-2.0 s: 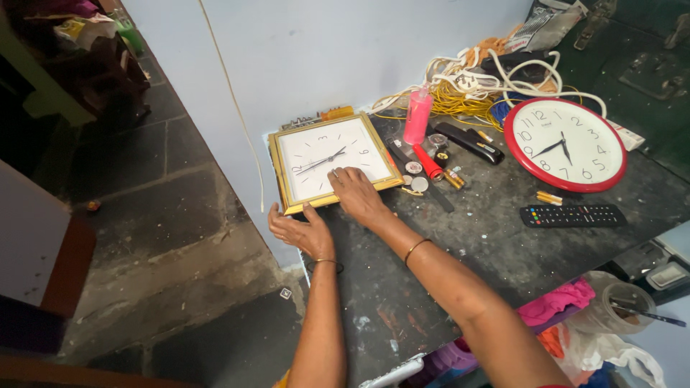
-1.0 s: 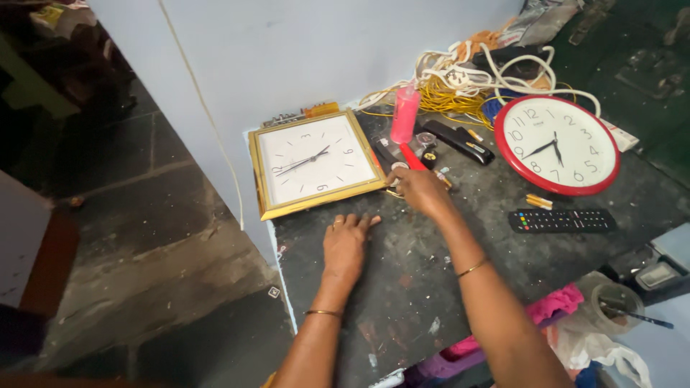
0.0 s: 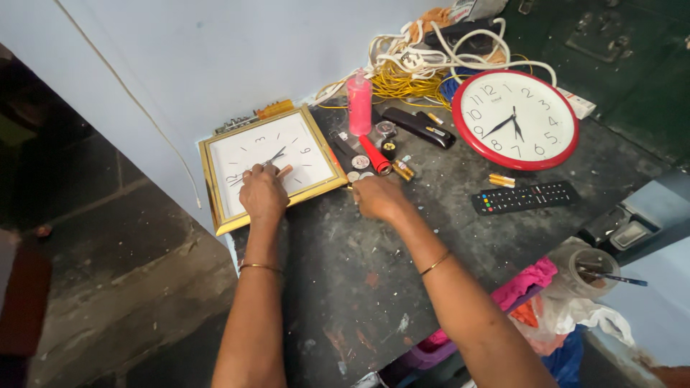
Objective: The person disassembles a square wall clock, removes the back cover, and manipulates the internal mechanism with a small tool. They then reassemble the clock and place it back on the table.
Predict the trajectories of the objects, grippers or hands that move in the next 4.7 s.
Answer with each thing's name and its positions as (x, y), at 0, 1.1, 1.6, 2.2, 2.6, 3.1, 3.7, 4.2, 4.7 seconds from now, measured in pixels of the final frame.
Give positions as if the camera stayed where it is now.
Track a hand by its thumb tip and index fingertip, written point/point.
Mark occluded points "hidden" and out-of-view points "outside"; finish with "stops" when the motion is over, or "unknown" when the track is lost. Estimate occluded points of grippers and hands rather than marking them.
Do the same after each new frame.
left hand: (279, 178)/(275, 175) outside outside outside (460, 345)/(458, 336) (332, 224)/(327, 224) (333, 225)/(326, 227) (327, 218)/(320, 221) (323, 218)/(319, 218)
right hand: (364, 200)/(360, 198) (355, 203)/(351, 198) (351, 199)/(349, 191) (376, 172)/(373, 161) (413, 167)/(419, 163) (434, 181)/(437, 179) (425, 186)/(431, 176) (443, 140)/(449, 139) (424, 142)/(433, 125)

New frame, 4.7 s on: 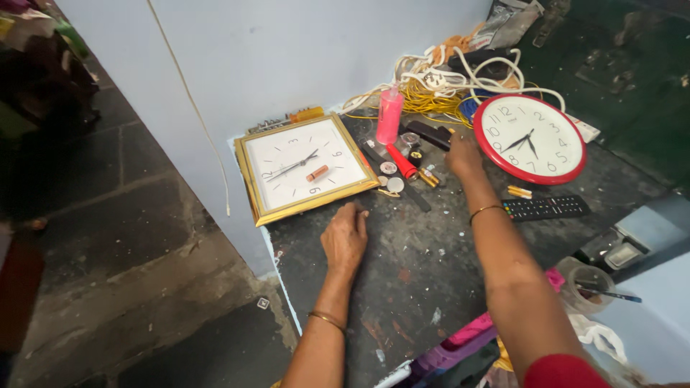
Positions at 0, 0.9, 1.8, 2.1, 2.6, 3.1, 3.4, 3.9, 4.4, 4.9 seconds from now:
black remote with open battery compartment: (433, 136) (428, 137) (310, 179) (304, 180) (309, 184) stops
left hand: (363, 212)/(359, 212) (364, 212)/(360, 211) (315, 197)/(317, 186) (308, 200)/(310, 188) (311, 203)/(312, 191) (316, 202)/(318, 190) stops
right hand: (444, 154)/(453, 139) (436, 159)/(447, 134) (324, 210)/(332, 179) (326, 220)/(324, 182) (329, 209)/(324, 191) (332, 207)/(327, 191) (333, 207)/(325, 191) (330, 205)/(324, 192) (332, 204)/(328, 188) (330, 204)/(327, 188)

